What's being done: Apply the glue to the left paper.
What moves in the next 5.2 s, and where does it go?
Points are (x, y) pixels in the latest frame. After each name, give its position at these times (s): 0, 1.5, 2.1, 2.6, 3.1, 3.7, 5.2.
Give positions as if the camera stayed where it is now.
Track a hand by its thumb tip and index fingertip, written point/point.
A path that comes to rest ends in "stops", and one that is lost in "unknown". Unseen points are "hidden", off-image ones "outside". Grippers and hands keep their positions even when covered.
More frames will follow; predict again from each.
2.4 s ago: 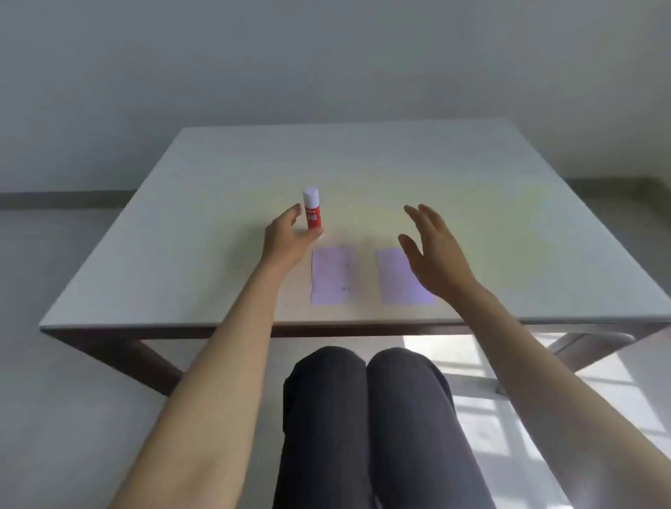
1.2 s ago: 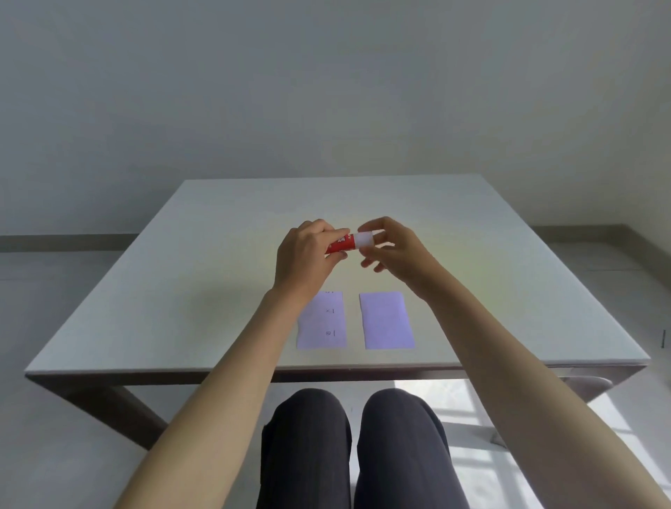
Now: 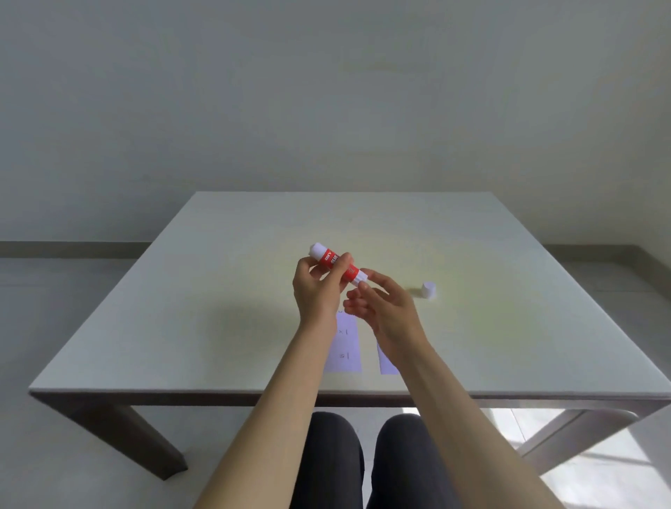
red and white glue stick: (339, 265) (360, 297) (371, 306) (337, 321) (343, 332) (345, 340) (373, 305)
left hand: (348, 256)/(333, 259) (364, 290)/(362, 287) (323, 346)/(325, 307) (328, 363)/(304, 287) (327, 368)/(318, 303) (327, 364)/(326, 311) (325, 368)/(320, 299)
right hand: (359, 284)/(355, 274) (387, 298)/(364, 333) (376, 279)/(369, 300) (323, 319)/(323, 317) (327, 332)/(330, 329) (330, 351)/(330, 346) (367, 297)/(364, 300)

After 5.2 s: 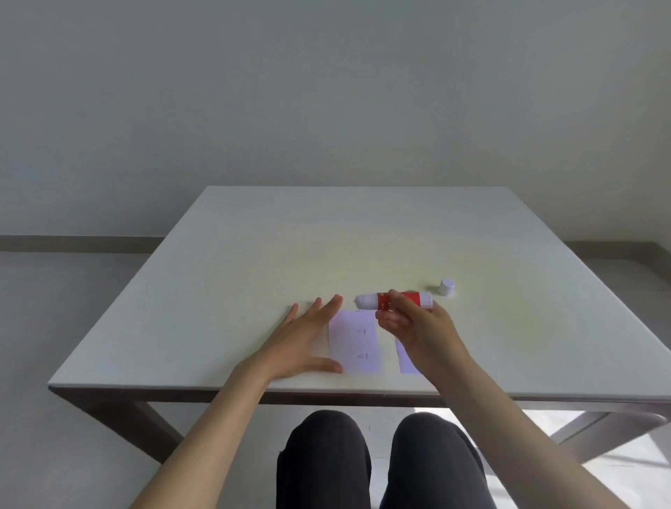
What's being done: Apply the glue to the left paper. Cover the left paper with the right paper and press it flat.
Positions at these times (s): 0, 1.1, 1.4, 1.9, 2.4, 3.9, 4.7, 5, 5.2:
red and white glue stick: (395, 301) (323, 275) stops
purple paper with pen marks: (354, 341) (354, 338) (352, 350) (389, 306) (421, 325) (419, 339) (388, 333) stops
left hand: (344, 365)/(338, 294) (326, 271)/(323, 283) (306, 275)/(287, 259) (367, 311)/(371, 315) (402, 322)/(405, 330) (399, 335)/(402, 304) (375, 349)/(369, 305) stops
right hand: (389, 293)/(386, 297) (332, 412)/(350, 364) (374, 396)/(368, 397) (410, 338)/(406, 341) (449, 336)/(448, 345) (454, 350)/(446, 315) (370, 364)/(375, 312) (373, 341)/(387, 297) (369, 355)/(374, 305)

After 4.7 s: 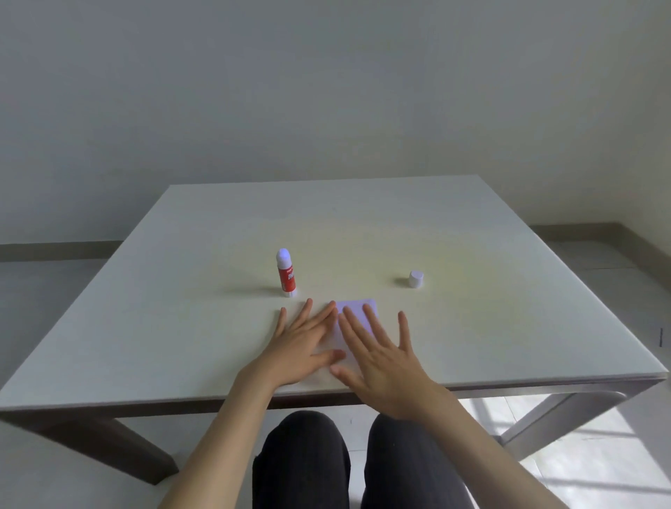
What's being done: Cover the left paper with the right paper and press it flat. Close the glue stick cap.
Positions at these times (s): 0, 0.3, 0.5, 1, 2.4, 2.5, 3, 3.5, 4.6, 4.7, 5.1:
red and white glue stick: (286, 274) (286, 274) (286, 274) (286, 274) (286, 274) (286, 274) (286, 272) (339, 285) (327, 285) (327, 283) (311, 284)
left hand: (343, 348)/(337, 303) (342, 348)/(336, 303) (342, 349)/(338, 303) (341, 349)/(337, 304) (342, 350)/(335, 304) (341, 349)/(335, 301) (297, 272)/(291, 276) (341, 282)/(347, 270) (334, 276)/(333, 268) (332, 275)/(330, 268) (322, 269)/(308, 280)
right hand: (334, 365)/(341, 310) (339, 341)/(354, 294) (333, 356)/(341, 303) (333, 356)/(347, 297) (354, 352)/(359, 303) (355, 349)/(361, 304) (361, 340)/(372, 291) (361, 295)/(337, 323) (349, 289)/(335, 310) (338, 301)/(350, 306) (325, 320)/(339, 286)

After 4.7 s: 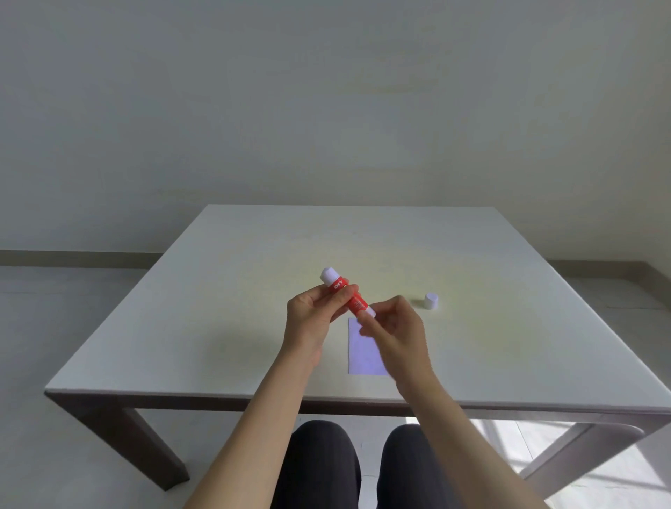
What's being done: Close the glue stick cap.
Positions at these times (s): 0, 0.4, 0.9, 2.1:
red and white glue stick: (349, 295) (334, 296) (329, 293) (330, 279)
white glue stick cap: (431, 301) (431, 301) (404, 292) (337, 265)
left hand: (354, 288)/(353, 282) (345, 283)/(331, 292) (345, 298)/(328, 295) (347, 284)/(321, 283)
right hand: (358, 312)/(369, 318) (344, 331)/(359, 300) (404, 294)/(403, 281) (384, 295)/(392, 325)

